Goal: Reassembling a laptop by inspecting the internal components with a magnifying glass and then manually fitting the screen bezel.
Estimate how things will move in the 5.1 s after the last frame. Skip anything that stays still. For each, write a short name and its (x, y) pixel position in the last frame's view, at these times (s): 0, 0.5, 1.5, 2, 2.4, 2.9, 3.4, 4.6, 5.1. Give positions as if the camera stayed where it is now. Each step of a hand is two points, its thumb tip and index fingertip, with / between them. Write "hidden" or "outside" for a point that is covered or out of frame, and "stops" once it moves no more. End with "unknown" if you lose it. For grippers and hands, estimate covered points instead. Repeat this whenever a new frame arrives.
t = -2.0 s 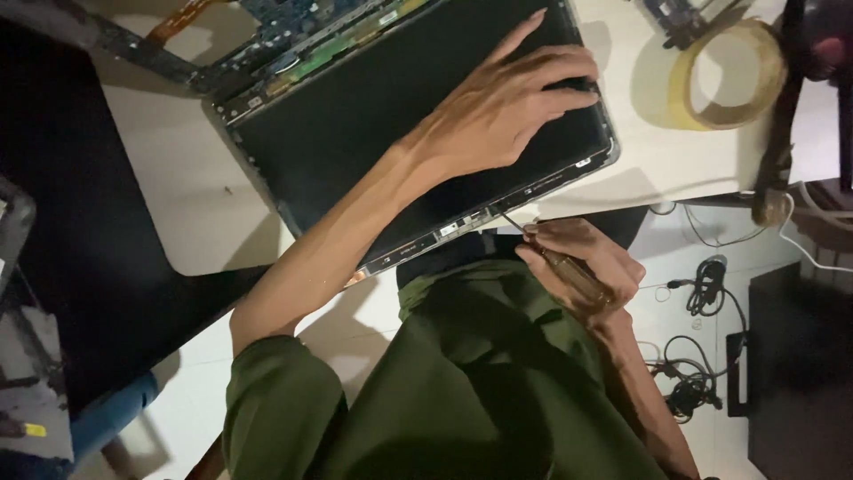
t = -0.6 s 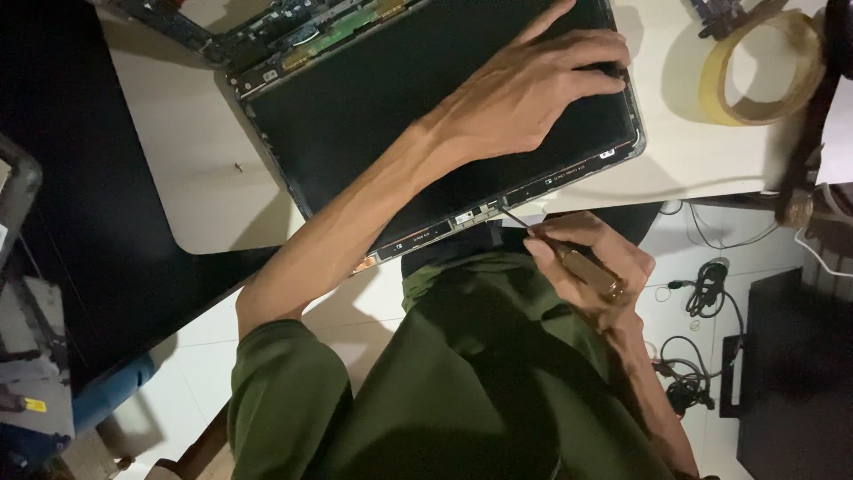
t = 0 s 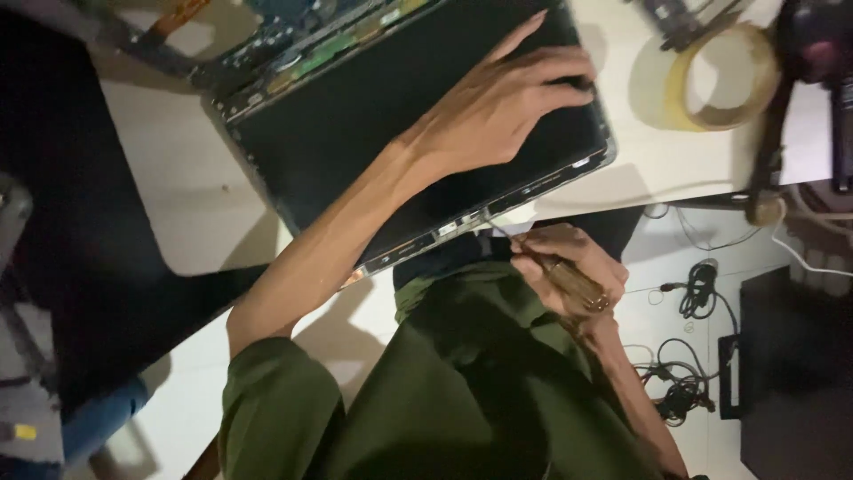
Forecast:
open disassembled laptop: (380, 107) (402, 11) (379, 66) (386, 98) (386, 101) stops
amber-handled screwdriver: (557, 269) hidden hidden (648, 278) (651, 282) (655, 290) (651, 296) (640, 305) (640, 309)
black magnifying glass: (816, 33) (816, 33) (731, 84) (534, 232) (540, 240) (543, 246) (540, 254) (530, 267) (533, 265)
left hand: (543, 104)/(579, 103) (577, 186)/(626, 90) (606, 115)/(611, 50) (559, 62)/(601, 53) (559, 63)/(603, 54) (562, 61)/(600, 56) (559, 56)/(604, 53) (563, 56)/(605, 54) (562, 58)/(604, 47)
right hand: (514, 254)/(533, 242) (836, 132)/(845, 116) (760, 143)/(802, 134) (616, 266)/(612, 232) (605, 265)/(620, 239) (611, 267)/(625, 245) (609, 268)/(622, 250) (606, 270)/(607, 256) (607, 268)/(611, 255)

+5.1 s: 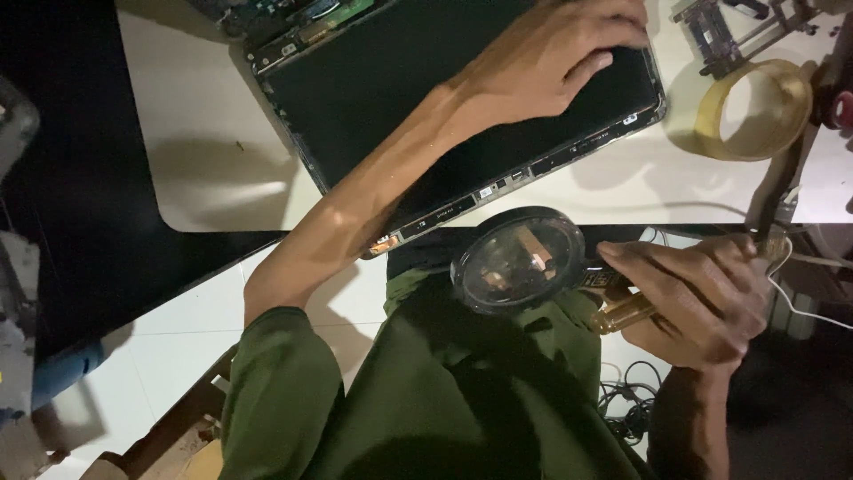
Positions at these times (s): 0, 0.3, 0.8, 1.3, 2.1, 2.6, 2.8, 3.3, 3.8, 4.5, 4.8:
open disassembled laptop: (416, 73) (416, 70) (431, 95) (433, 97) (429, 103) (436, 89) (442, 94) (466, 100) stops
amber-handled screwdriver: (640, 308) (644, 295) (629, 263) (618, 241) (618, 231) (610, 238) (608, 244) (597, 259) (578, 265) (555, 278) (548, 279)
black magnifying glass: (529, 261) (533, 253) (526, 221) (521, 196) (519, 189) (511, 201) (509, 208) (493, 228) (476, 239) (449, 259) (442, 264)
left hand: (596, 53)/(640, 46) (510, 152)/(510, 148) (459, 208)/(463, 194) (448, 193)/(457, 177) (453, 186)/(449, 182) (449, 207)/(444, 209) (436, 223)/(436, 212) (394, 240)/(371, 220) (395, 236)/(361, 210) (413, 249)/(367, 206) (415, 241)/(366, 206)
right hand: (610, 267)/(617, 253) (604, 281)/(622, 249) (594, 238)/(598, 217) (571, 214)/(589, 196) (569, 208)/(585, 187) (566, 211)/(577, 192) (576, 221)/(577, 204) (571, 235)/(560, 215) (552, 234)/(542, 224) (513, 262)/(521, 234) (508, 264)/(515, 235)

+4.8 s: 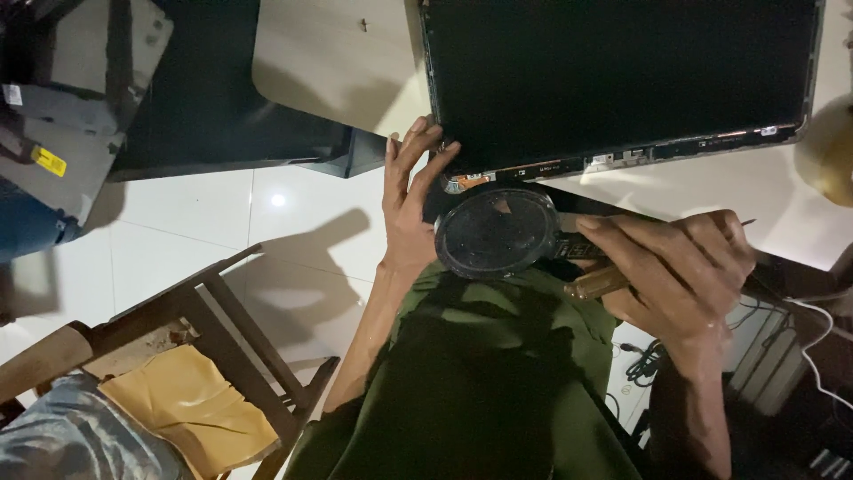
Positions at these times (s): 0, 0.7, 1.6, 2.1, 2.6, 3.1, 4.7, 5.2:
open disassembled laptop: (610, 77) (607, 78) (616, 75) (616, 77) (574, 85) (590, 89) (580, 99) (580, 99)
amber-handled screwdriver: (617, 277) (615, 276) (610, 279) (611, 278) (632, 273) (641, 282) (659, 290) (673, 292)
black magnifying glass: (509, 233) (505, 233) (500, 233) (501, 233) (524, 223) (531, 229) (555, 228) (575, 217)
left hand: (492, 202)/(461, 149) (489, 198)/(447, 145) (476, 209)/(471, 200) (473, 186)/(494, 193) (394, 177)/(412, 186) (455, 184)/(462, 203) unknown
right hand: (578, 253)/(597, 225) (574, 248)/(595, 224) (574, 256)/(591, 230) (575, 246)/(593, 228) (587, 247)/(614, 217) (602, 249)/(626, 228) (615, 267)/(645, 230) (632, 265)/(668, 229)

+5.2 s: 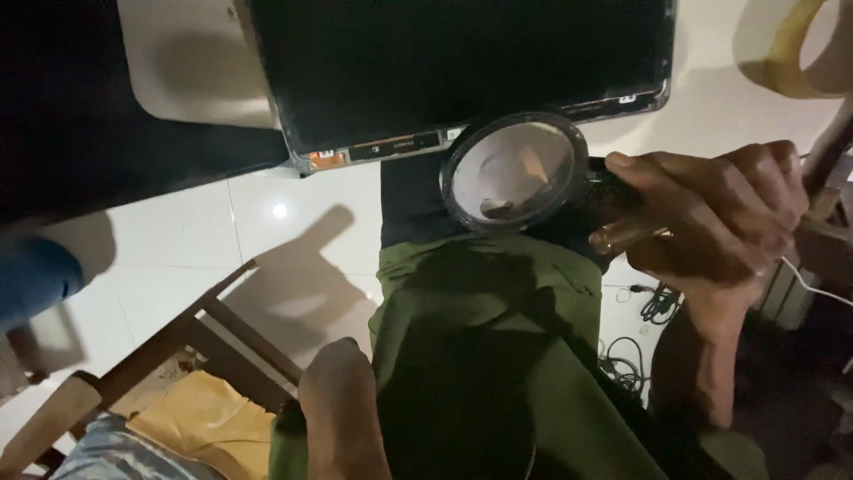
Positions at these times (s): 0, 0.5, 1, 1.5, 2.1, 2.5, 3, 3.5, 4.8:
open disassembled laptop: (467, 67) (467, 67) (451, 27) (454, 36) (450, 36) (448, 39) (442, 38) outside outside
amber-handled screwdriver: (640, 231) (637, 252) (655, 230) (668, 234) (685, 240) (701, 239) (712, 235) (740, 228) (847, 107)
black magnifying glass: (525, 173) (534, 212) (550, 183) (565, 184) (581, 183) (599, 177) (615, 169) (640, 156) (749, 9)
right hand: (594, 211)/(624, 165) (631, 236)/(615, 196) (644, 212)/(630, 177) (650, 216)/(648, 182) (660, 214)/(668, 186) (670, 214)/(688, 184) (681, 207)/(701, 180) (703, 201)/(731, 169) (785, 90)/outside

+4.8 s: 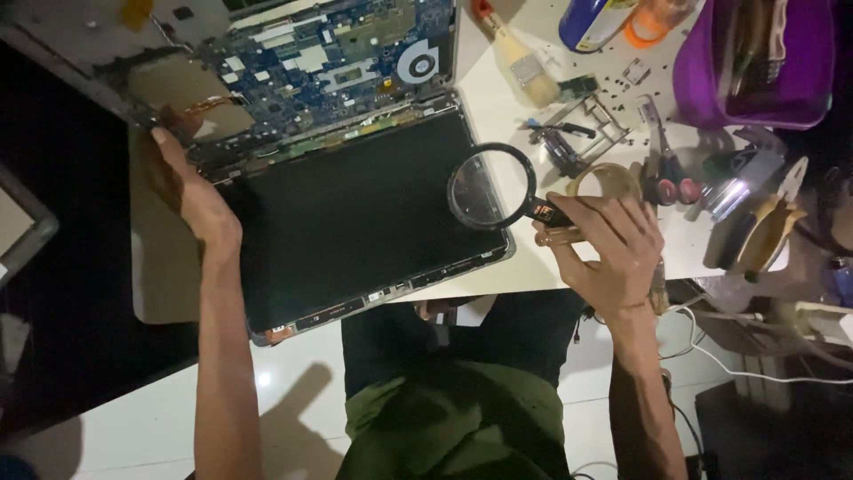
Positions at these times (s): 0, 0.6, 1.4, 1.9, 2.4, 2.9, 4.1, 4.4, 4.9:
open disassembled laptop: (340, 149) (325, 150) (324, 156) (323, 157) (324, 158) (312, 159) (315, 166) (316, 164) (308, 163)
amber-handled screwdriver: (573, 235) (534, 203) (524, 192) (516, 195) (517, 195) (516, 191) (478, 193) (470, 193) (453, 188)
black magnifying glass: (498, 189) (462, 159) (448, 146) (440, 150) (442, 150) (443, 147) (403, 155) (393, 155) (378, 154)
left hand: (162, 134)/(173, 112) (154, 126)/(152, 111) (156, 129)/(165, 124) (166, 131)/(162, 124) (171, 133)/(159, 125) (163, 140)/(153, 132) (175, 153)/(155, 134) stops
right hand: (542, 227)/(552, 197) (511, 183)/(508, 167) (501, 169)/(496, 152) (493, 174)/(489, 156) (490, 174)/(489, 155) (489, 171)/(490, 157) (456, 188)/(449, 159) (447, 191)/(438, 159) (428, 181)/(426, 154)

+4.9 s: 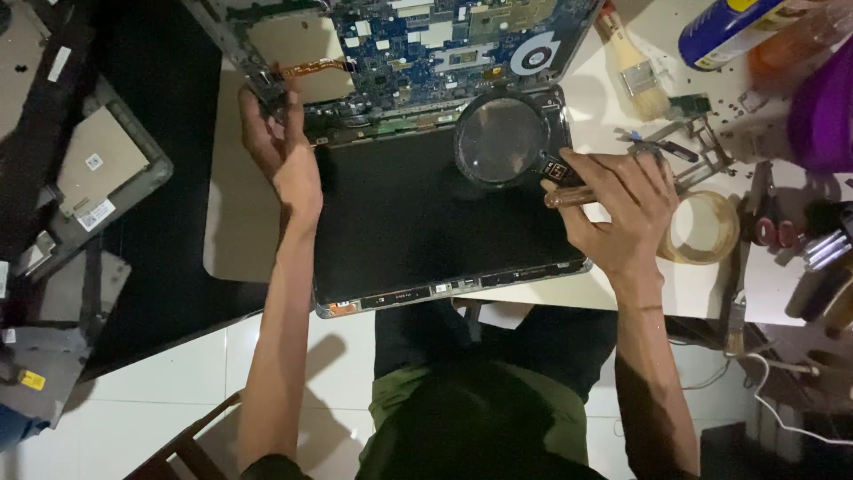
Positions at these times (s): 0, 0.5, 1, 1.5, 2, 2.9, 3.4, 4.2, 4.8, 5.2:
open disassembled laptop: (426, 136) (430, 135) (428, 135) (429, 136) (435, 139) (442, 145) (443, 139) (459, 134) (458, 132) (451, 130)
amber-handled screwdriver: (584, 195) (578, 200) (574, 208) (565, 212) (555, 209) (539, 204) (529, 200) (530, 194) (522, 193) (511, 198)
black magnifying glass: (509, 143) (506, 151) (506, 155) (497, 159) (487, 159) (472, 155) (467, 154) (467, 147) (454, 146) (443, 157)
left hand: (301, 95)/(282, 73) (299, 101)/(278, 73) (299, 100)/(275, 72) (297, 103)/(278, 81) (306, 112)/(283, 80) (237, 65)/(285, 52) (338, 57)/(367, 68) (362, 53)/(373, 62) (359, 48)/(378, 61) (351, 47)/(373, 32)
right hand: (554, 180)/(567, 153) (556, 178)/(562, 151) (543, 192)/(562, 161) (538, 196)/(551, 166) (532, 187)/(540, 162) (520, 184)/(522, 158) (514, 180)/(512, 157) (509, 179)/(513, 155) (498, 170)/(502, 150) (490, 178)/(491, 157)

